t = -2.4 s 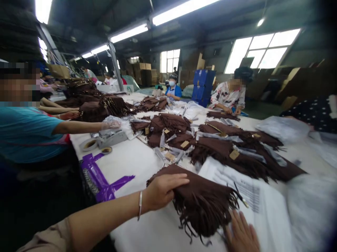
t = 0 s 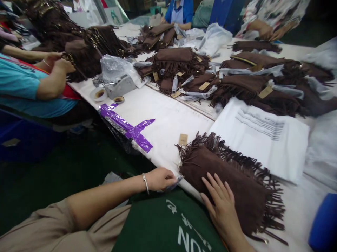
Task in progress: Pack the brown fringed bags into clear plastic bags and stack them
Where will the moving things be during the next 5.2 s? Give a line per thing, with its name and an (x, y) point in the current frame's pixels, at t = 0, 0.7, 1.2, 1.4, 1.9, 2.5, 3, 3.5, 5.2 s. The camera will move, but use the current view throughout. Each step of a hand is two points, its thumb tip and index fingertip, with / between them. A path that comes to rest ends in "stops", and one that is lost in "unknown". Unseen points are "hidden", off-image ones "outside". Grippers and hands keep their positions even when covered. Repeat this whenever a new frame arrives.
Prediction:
brown fringed bag: (229, 185) (231, 187) (229, 178) (224, 176) (229, 187) (224, 181) (225, 186) (223, 181) (218, 167)
left hand: (178, 180)/(172, 185) (175, 174)/(178, 177) (184, 157)/(200, 172) (193, 151)/(202, 153) (200, 168)/(203, 153) (181, 163)/(185, 157) (178, 158)/(179, 155) (189, 172)/(193, 167) (203, 128)/(202, 130)
right hand: (203, 195)/(203, 179) (200, 188)/(194, 171) (223, 187)/(211, 164) (218, 190)/(205, 166) (201, 190)/(193, 172) (222, 210)/(218, 200) (198, 189)/(192, 172) (214, 188)/(210, 176) (306, 171)/(309, 166)

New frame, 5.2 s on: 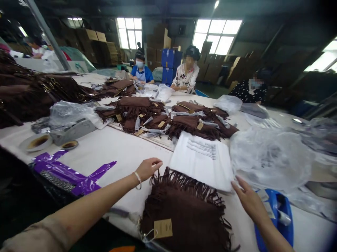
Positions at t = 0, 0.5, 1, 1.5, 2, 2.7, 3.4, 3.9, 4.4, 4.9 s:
brown fringed bag: (183, 217) (183, 217) (183, 217) (183, 217) (183, 217) (183, 217) (183, 217) (183, 217) (191, 216) (189, 223)
stack of printed plastic bags: (202, 160) (204, 161) (202, 161) (201, 156) (201, 155) (198, 163) (200, 147) (202, 145) (202, 148) (202, 148)
brown fringed bag: (187, 123) (187, 123) (187, 123) (184, 123) (182, 116) stops
left hand: (162, 166)/(162, 167) (189, 148)/(185, 150) unknown

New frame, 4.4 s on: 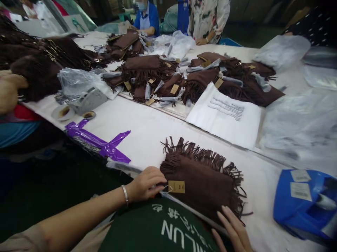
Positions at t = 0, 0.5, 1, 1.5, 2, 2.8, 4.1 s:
brown fringed bag: (203, 183) outside outside hidden hidden (178, 198) (170, 233)
left hand: (161, 188)/(166, 182) (155, 176)/(156, 176) (131, 186)/(134, 185) (129, 189)/(133, 188) (133, 142)/(141, 138) (146, 173)/(148, 171) (149, 188)/(144, 187)
right hand: (219, 232)/(222, 217) (193, 214)/(188, 197) (165, 204)/(171, 181) (199, 203)/(188, 184) (249, 197)/(232, 180) (199, 188)/(201, 173) (184, 198)/(187, 188)

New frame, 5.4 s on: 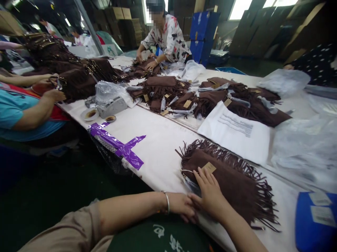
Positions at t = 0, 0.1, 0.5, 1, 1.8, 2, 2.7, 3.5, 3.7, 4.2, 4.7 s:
brown fringed bag: (226, 181) (226, 182) (224, 176) (221, 173) (225, 179) (224, 182) (221, 182) (219, 180) (217, 179) (215, 171) (216, 171)
left hand: (201, 215)/(200, 215) (184, 197)/(185, 201) (185, 161)/(191, 166) (188, 148)/(194, 149) (209, 167)/(213, 158) (223, 197)/(236, 185) (233, 206)/(252, 204) (191, 139)/(191, 144) (199, 136)/(198, 146) (220, 137)/(221, 144) (217, 175)/(225, 165)
right hand: (193, 191)/(194, 171) (200, 192)/(195, 171) (214, 184)/(201, 165) (215, 188)/(201, 169) (225, 197)/(228, 182) (274, 226)/(266, 212) (291, 209)/(258, 187) (280, 203)/(263, 191) (272, 189)/(256, 187) (244, 152)/(230, 156) (228, 178)/(222, 161)

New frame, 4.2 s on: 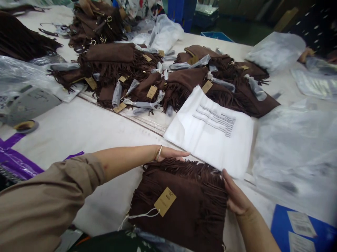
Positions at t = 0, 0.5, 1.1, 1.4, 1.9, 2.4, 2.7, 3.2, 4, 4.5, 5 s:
brown fringed bag: (182, 203) (181, 206) (179, 214) (176, 223) (179, 219) (172, 218) (172, 219) (175, 225) (179, 225) (176, 233) (174, 229)
left hand: (189, 155)/(191, 163) (172, 242)/(190, 213) (145, 164)/(152, 157) (148, 184)/(157, 174) (152, 215)/(164, 204) (148, 172)/(153, 171) (149, 192)/(157, 189) (157, 174)/(160, 166) (150, 200)/(158, 195) (149, 173)/(156, 165) (158, 188)/(165, 184)
right hand: (220, 171)/(203, 176) (193, 228)/(188, 197) (220, 186)/(211, 175) (217, 218)/(209, 202) (185, 227)/(190, 206) (187, 211)/(186, 189) (159, 179)/(158, 168) (152, 222)/(146, 204) (198, 229)/(198, 221) outside/(230, 240) (203, 196)/(208, 204)

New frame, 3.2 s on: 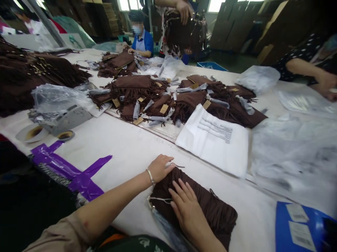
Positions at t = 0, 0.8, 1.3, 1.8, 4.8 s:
brown fringed bag: (192, 209) (195, 210) (193, 214) (191, 217) hidden
left hand: (175, 168)/(176, 163) (171, 186)/(178, 183) (170, 166)/(174, 161) (177, 179)/(181, 177) (192, 151)/(190, 149)
right hand: (174, 205)/(169, 191) (211, 212)/(210, 208) (246, 228)/(236, 215) (212, 189)/(217, 197) unknown

